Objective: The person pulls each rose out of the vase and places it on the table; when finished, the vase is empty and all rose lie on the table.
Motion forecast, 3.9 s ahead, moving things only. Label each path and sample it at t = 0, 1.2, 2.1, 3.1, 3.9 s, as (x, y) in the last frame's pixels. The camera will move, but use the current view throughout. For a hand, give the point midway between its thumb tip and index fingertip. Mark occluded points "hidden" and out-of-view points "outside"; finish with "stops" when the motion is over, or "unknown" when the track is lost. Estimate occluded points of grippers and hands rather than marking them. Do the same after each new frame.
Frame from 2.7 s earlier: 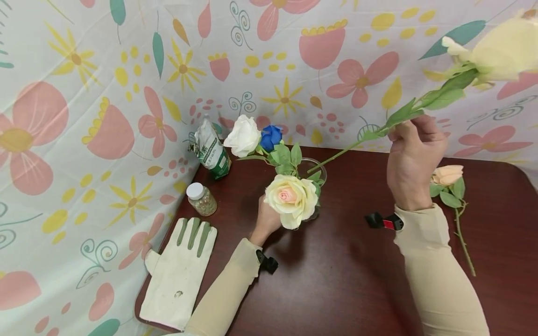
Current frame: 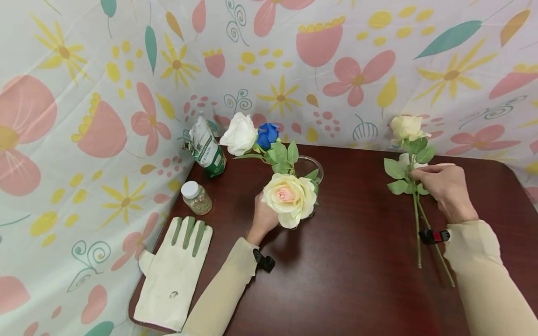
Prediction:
pale yellow rose: (413, 163) (394, 189) (392, 193) stops
right hand: (420, 172) (410, 196) (406, 202) (406, 199) (385, 185)

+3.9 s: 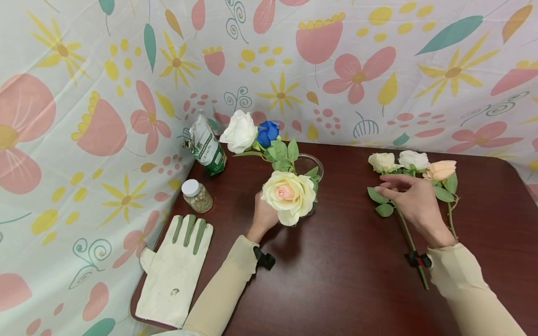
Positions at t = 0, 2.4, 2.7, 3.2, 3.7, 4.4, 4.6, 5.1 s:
cream rose with pink center: (290, 195) (284, 191) (285, 183) (296, 175) (309, 163) (337, 151) (347, 149) (382, 139)
right hand: (386, 183) (307, 182) (311, 178) (316, 172) (323, 162) (342, 153) (347, 149) (369, 136)

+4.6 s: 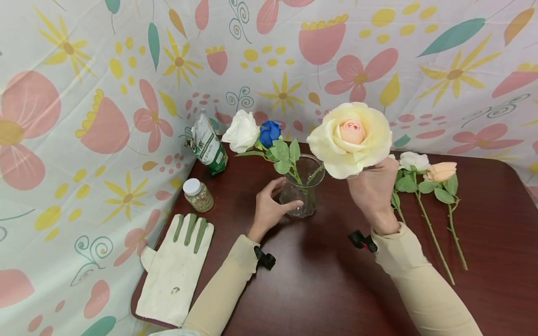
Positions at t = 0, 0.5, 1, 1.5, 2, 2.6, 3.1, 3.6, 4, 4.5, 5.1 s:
cream rose with pink center: (349, 149) (384, 140) (419, 133) (450, 131) (477, 127) (462, 139) (428, 145) (402, 158) (384, 169) (375, 181) (371, 188)
right hand: (349, 149) (371, 136) (396, 130) (423, 125) (456, 121) (441, 141) (423, 150) (402, 165) (389, 170) (384, 179) (379, 189)

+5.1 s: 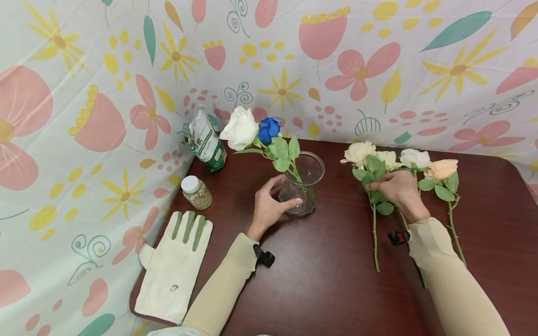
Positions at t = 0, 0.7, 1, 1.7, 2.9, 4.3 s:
right hand: (379, 187) (379, 192) (378, 194) (379, 194) (383, 190) (366, 173)

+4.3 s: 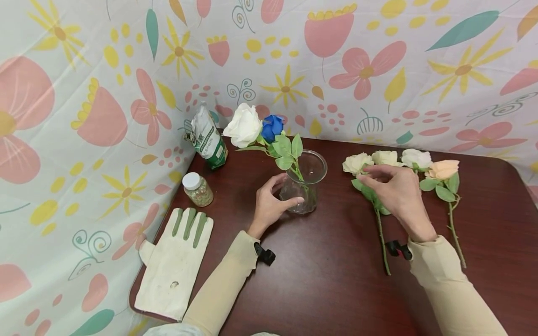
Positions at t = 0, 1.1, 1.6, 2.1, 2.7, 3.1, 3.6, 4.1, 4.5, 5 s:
large white rose: (251, 135) (251, 135) (251, 135) (251, 135) (253, 139) (256, 145) (263, 144) (276, 133) (290, 116) (315, 101)
right hand: (369, 172) (324, 168) (306, 169) (301, 169) (301, 169) (300, 168) (301, 163) (306, 156) (309, 147) (320, 141)

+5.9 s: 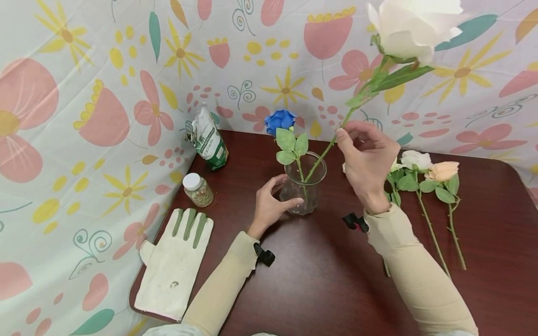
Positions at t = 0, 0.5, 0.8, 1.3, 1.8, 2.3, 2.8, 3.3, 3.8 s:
large white rose: (370, 89) (407, 83) (439, 76) (427, 94) (388, 130) (356, 165) (341, 184) (337, 192) (338, 197)
right hand: (349, 129) (376, 123) (397, 119) (400, 138) (384, 161) (362, 185) (352, 197) (347, 205) (348, 210)

